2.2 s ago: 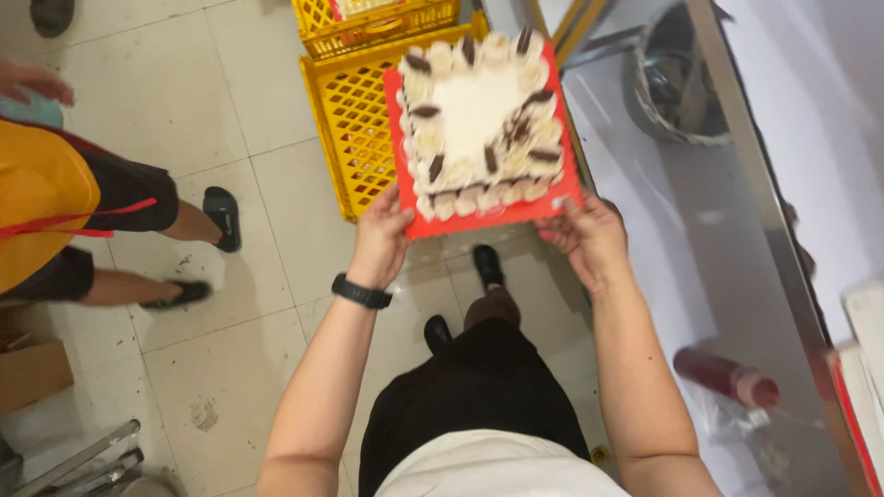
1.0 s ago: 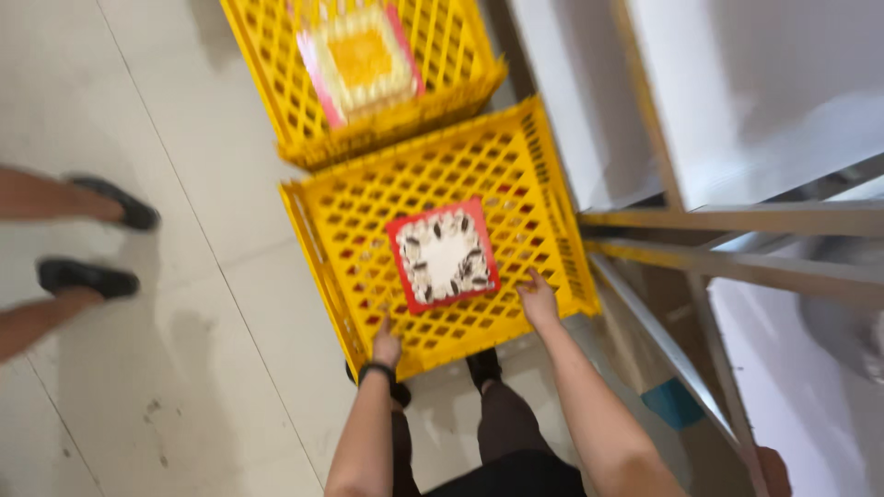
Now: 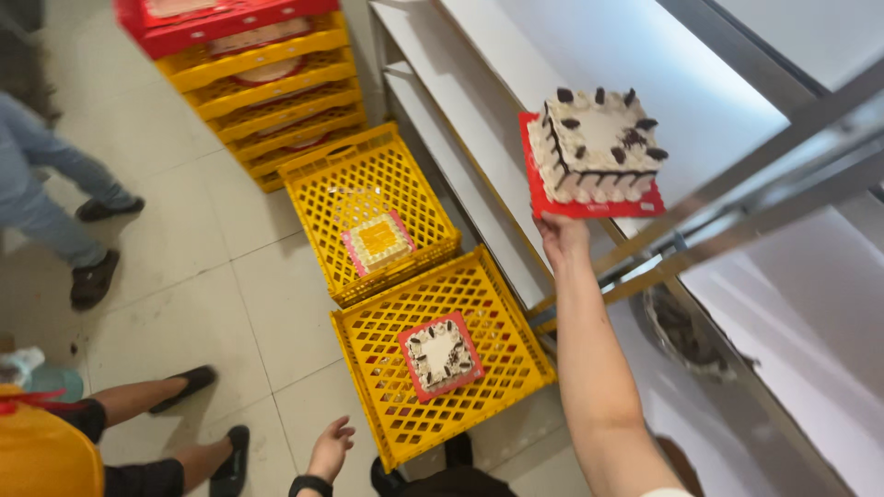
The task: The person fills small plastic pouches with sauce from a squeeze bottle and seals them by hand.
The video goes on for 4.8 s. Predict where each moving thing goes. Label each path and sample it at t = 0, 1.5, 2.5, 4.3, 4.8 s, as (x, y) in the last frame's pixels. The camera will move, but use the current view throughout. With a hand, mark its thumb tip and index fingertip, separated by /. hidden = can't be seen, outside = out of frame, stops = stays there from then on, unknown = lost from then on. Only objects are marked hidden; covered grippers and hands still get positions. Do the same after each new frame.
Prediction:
square cream cake with chocolate pieces on a red board: (597, 149) (99, 190) (332, 156) (303, 115) (303, 115)
left hand: (353, 422)/(357, 399) (25, 181)/(102, 189) (208, 247)/(205, 253) (266, 171)/(278, 186) (307, 292)/(309, 347)
right hand: (546, 213)/(555, 192) (203, 253)/(205, 233) (331, 216)/(351, 210) (142, 362)/(151, 374) (267, 481)/(283, 487)

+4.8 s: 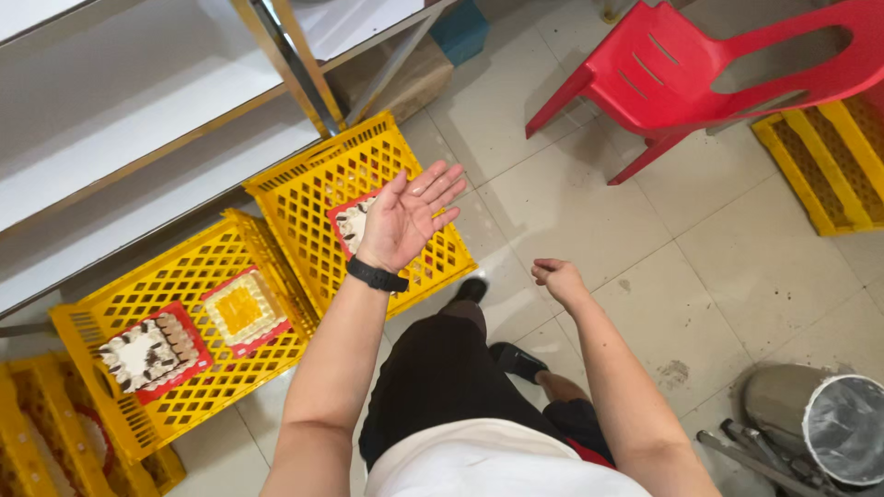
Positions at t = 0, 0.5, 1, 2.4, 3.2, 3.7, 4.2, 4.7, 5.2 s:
left hand: (401, 170)/(447, 163) (607, 26)/(613, 40) outside outside outside outside outside outside outside
right hand: (536, 268)/(537, 262) (654, 218)/(647, 210) outside outside outside outside outside outside outside

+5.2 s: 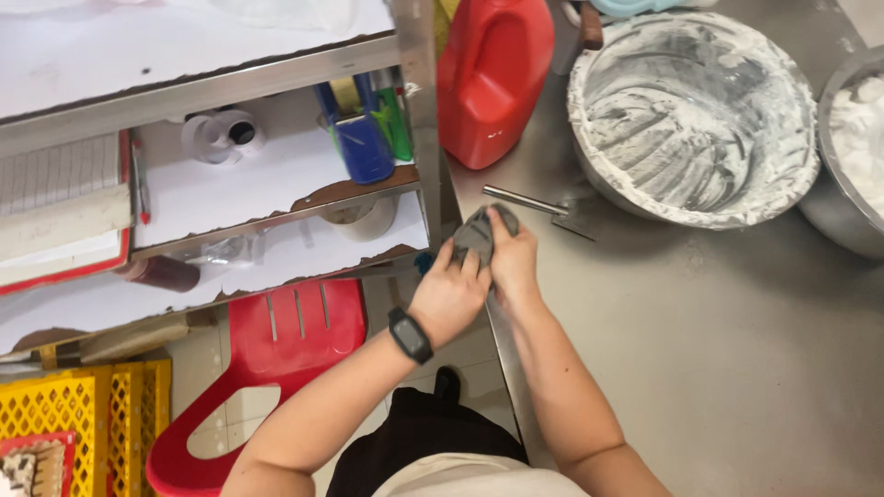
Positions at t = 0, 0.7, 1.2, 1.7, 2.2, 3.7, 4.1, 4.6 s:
grey cloth: (482, 235) (544, 183) (544, 183) (544, 183) hidden hidden hidden hidden
red plastic chair: (269, 359) (269, 359) (269, 359) (269, 359) (261, 369) hidden (202, 422) (340, 335)
left hand: (473, 282)/(475, 265) (289, 265)/(355, 245) (125, 419)/(165, 362) outside/(51, 496) outside outside (159, 475)/(170, 474) (214, 388)/(224, 391)
right hand: (492, 212)/(484, 214) (458, 229)/(463, 212) (208, 478)/(207, 448) outside/(204, 490) outside/(166, 457) (140, 443)/(155, 428) (142, 478)/(162, 466) unknown

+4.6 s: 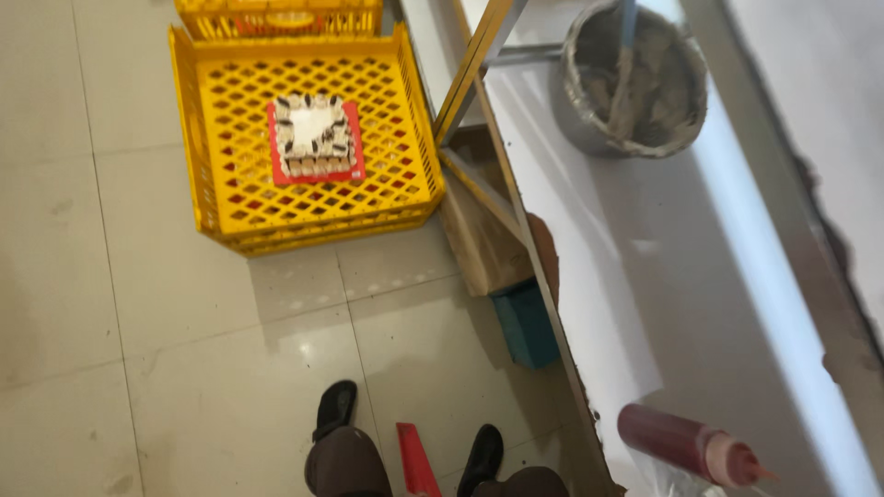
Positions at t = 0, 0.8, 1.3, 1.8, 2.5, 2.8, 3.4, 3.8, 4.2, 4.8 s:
squeeze bottle of red sauce: (688, 445) (688, 445) (688, 445) (688, 445) (688, 445) (688, 445) (688, 445) outside outside outside
left hand: (474, 474)/(464, 467) outside outside outside outside outside outside outside outside outside

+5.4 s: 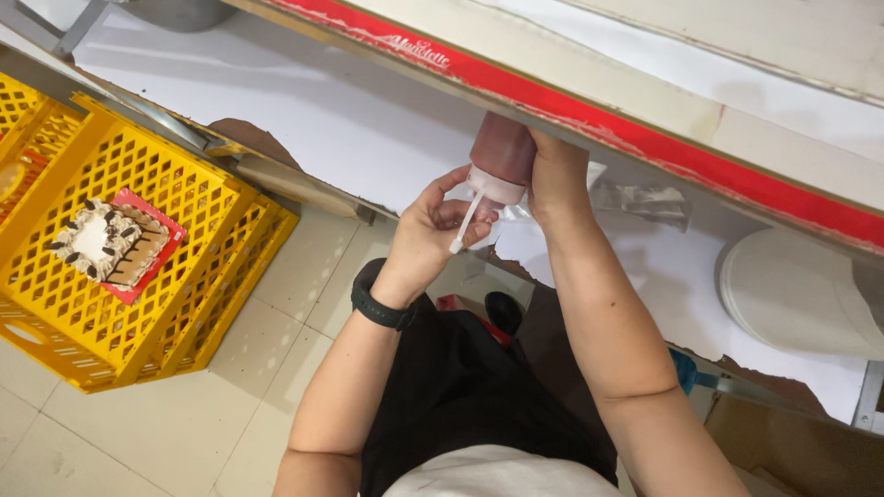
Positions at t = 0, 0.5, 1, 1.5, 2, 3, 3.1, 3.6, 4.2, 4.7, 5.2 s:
squeeze bottle of red sauce: (503, 159) (501, 158) (488, 120) (493, 136) (444, 125) (444, 137) (444, 131) (458, 122) (463, 130) (453, 128) (455, 127)
small clear plastic pouch: (481, 228) (486, 226) (468, 215) (479, 229) (459, 234) (424, 245) (433, 244) (448, 224) (459, 215) stops
left hand: (488, 222)/(464, 167) (493, 215)/(462, 159) (476, 188)/(449, 136) (477, 206)/(473, 164) (451, 207)/(455, 171) (426, 232)/(428, 202) (422, 230)/(426, 196) (448, 219)/(433, 169) (461, 194)/(445, 146) stops
right hand: (525, 105)/(525, 88) (524, 112)/(525, 100) (517, 66)/(499, 50) (549, 82)/(465, 70) (494, 91)/(437, 65) (462, 158)/(449, 107) (468, 137)/(440, 93) (480, 91)/(449, 78) (465, 104)/(474, 67) (446, 108)/(456, 73) (447, 98)/(462, 63)

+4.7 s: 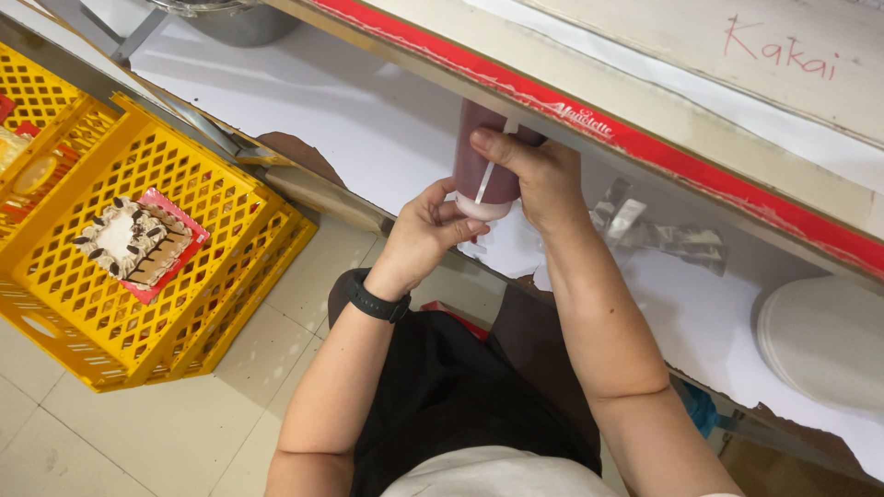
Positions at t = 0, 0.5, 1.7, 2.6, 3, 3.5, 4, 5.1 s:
squeeze bottle of red sauce: (489, 159) (490, 158) (489, 150) (534, 116) (531, 133) (503, 120) stops
small clear plastic pouch: (478, 240) (478, 240) (477, 240) (434, 210) (406, 160) (394, 171) stops
left hand: (479, 222)/(472, 178) (482, 221)/(473, 179) (480, 214)/(475, 165) (433, 194)/(428, 145) (409, 170)/(391, 125) (347, 248)/(334, 232) (363, 276)/(353, 266) (375, 315)/(350, 290)
right hand: (482, 139)/(493, 109) (483, 131)/(498, 101) (491, 110)/(510, 80) (577, 82)/(527, 82) (564, 111)/(532, 100) (451, 183)/(459, 166) (452, 170)/(452, 156) (447, 188)/(447, 174)

